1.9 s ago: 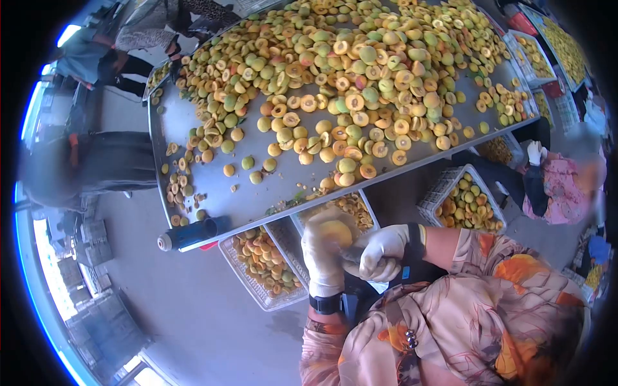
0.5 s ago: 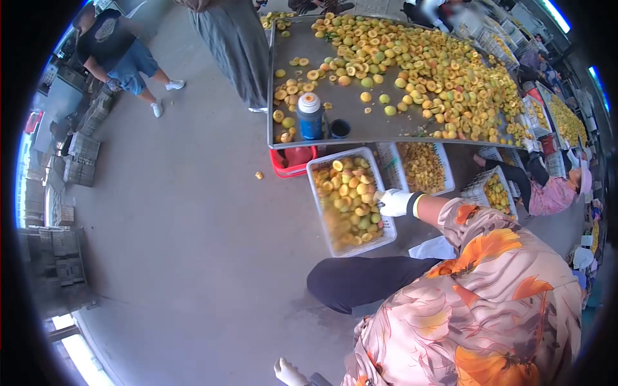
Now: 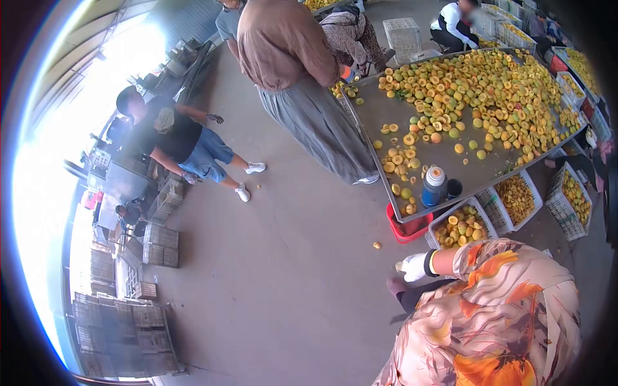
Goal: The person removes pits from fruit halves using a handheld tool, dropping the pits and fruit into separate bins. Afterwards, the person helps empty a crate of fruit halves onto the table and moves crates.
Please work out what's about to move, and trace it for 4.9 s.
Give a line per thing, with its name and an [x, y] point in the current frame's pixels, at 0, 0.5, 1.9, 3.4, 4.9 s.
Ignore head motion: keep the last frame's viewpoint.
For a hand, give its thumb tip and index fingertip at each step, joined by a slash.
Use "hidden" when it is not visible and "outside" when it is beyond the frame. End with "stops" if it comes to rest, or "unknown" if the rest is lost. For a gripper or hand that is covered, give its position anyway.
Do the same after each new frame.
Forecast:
white plastic crate: hidden hidden [316, 70] [330, 68] [362, 72]

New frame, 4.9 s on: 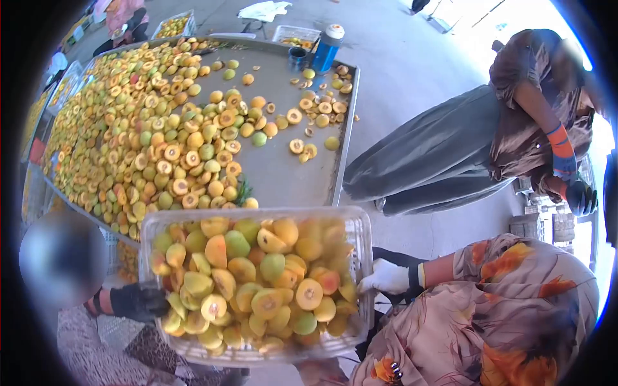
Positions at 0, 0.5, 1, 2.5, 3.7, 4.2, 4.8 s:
white plastic crate: [256, 285] [259, 268] [257, 259] [239, 62] [235, 129] [311, 85] [519, 212]
left hand: [238, 332]/[235, 326] [225, 310]/[221, 306] [232, 309]/[229, 304] [215, 96]/[192, 124] [186, 179]/[190, 195] [352, 123]/[329, 135] [486, 253]/[462, 244]
right hand: [361, 292]/[360, 290] [364, 263]/[369, 262] [367, 249]/[360, 250] [290, 48]/[289, 55] [322, 113]/[314, 121] [356, 92]/[335, 99] [508, 207]/[478, 204]

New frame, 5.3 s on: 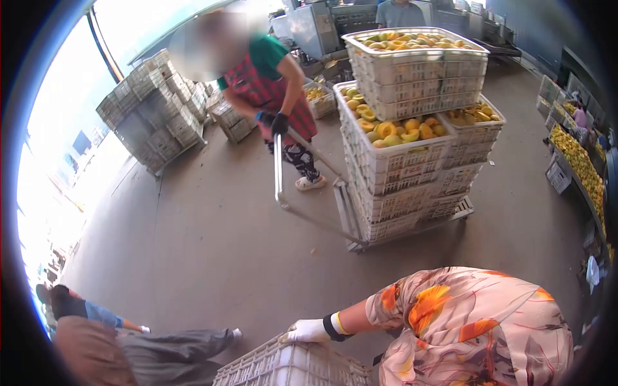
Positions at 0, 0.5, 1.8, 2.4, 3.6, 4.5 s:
white plastic crate: [290, 367] [402, 346] [425, 356] outside hidden outside
left hand: [318, 343]/[315, 338] [419, 343]/[408, 338] [529, 382]/[529, 379] outside unknown
right hand: [281, 345]/[287, 345] [452, 328]/[431, 324] [475, 380]/[461, 381] outside unknown

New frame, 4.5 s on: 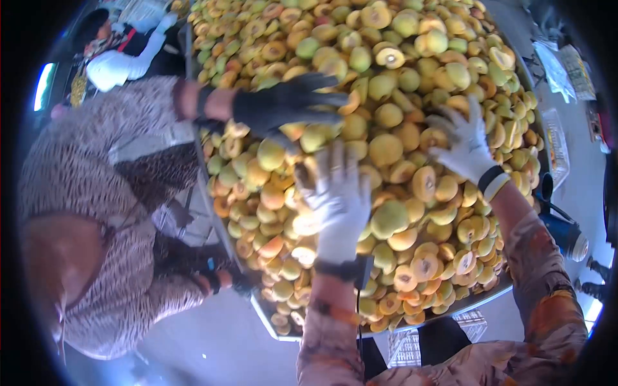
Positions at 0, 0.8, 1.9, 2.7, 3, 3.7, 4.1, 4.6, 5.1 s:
left hand: [371, 171]/[353, 143] outside outside outside outside outside outside outside outside
right hand: [439, 147]/[438, 114] [419, 266]/[417, 254] unknown

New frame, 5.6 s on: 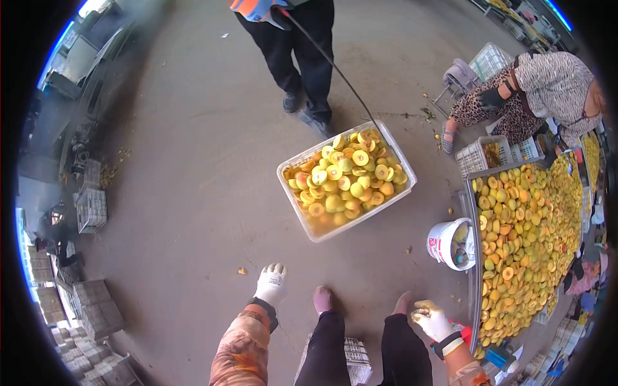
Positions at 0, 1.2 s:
white plastic crate: [346, 180] [410, 175]
left hand: [282, 284]/[285, 270] [398, 232]/[393, 228]
right hand: [414, 318]/[415, 307] [416, 306]/[411, 305]

